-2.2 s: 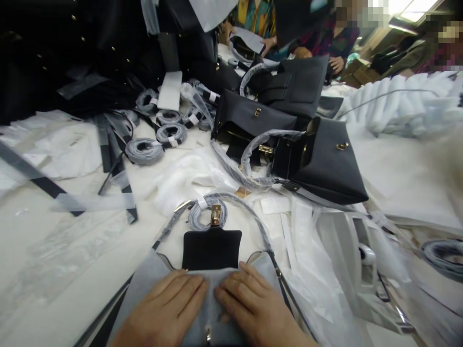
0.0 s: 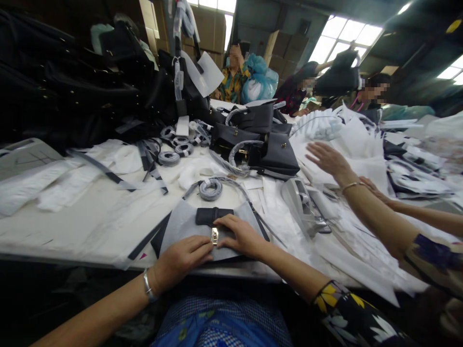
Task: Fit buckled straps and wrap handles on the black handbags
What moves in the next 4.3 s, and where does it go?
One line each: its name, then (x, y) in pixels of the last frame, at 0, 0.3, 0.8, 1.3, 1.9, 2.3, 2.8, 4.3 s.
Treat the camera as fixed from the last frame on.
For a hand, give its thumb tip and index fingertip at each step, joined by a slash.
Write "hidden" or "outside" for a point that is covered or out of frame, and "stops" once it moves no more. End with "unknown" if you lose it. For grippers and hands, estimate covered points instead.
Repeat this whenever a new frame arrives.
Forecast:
left hand: (210, 256)/(216, 247) (209, 256)/(213, 248) (211, 255)/(212, 245) (212, 253)/(216, 245) (213, 189)/(213, 184) (222, 183)/(224, 182) (221, 193)/(226, 190) (220, 198)/(222, 200)
right hand: (216, 248)/(214, 226) (215, 247)/(215, 230) (218, 239)/(221, 223) (217, 227)/(215, 225) (229, 190)/(223, 199) (224, 190)/(227, 185) (228, 190)/(225, 186) (232, 189)/(224, 186)

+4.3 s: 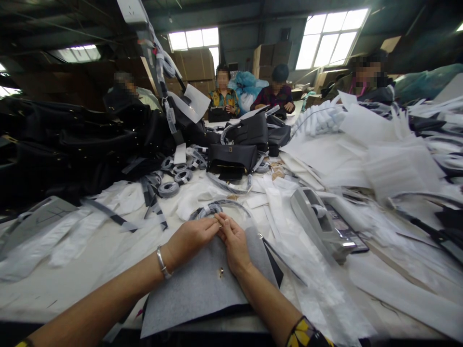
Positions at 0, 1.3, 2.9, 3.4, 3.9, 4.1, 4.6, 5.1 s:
black handbag with gold clasp: (213, 265) (212, 263) (213, 230) hidden hidden hidden (214, 251) (211, 258)
translucent white protective sheet: (206, 278) (206, 278) (206, 278) hidden hidden hidden (218, 266) (218, 267)
left hand: (214, 230)/(219, 231) (77, 283)/(94, 253) (196, 255)/(204, 238) unknown
right hand: (226, 218)/(219, 214) (213, 226)/(212, 221) (229, 249)/(219, 221) unknown

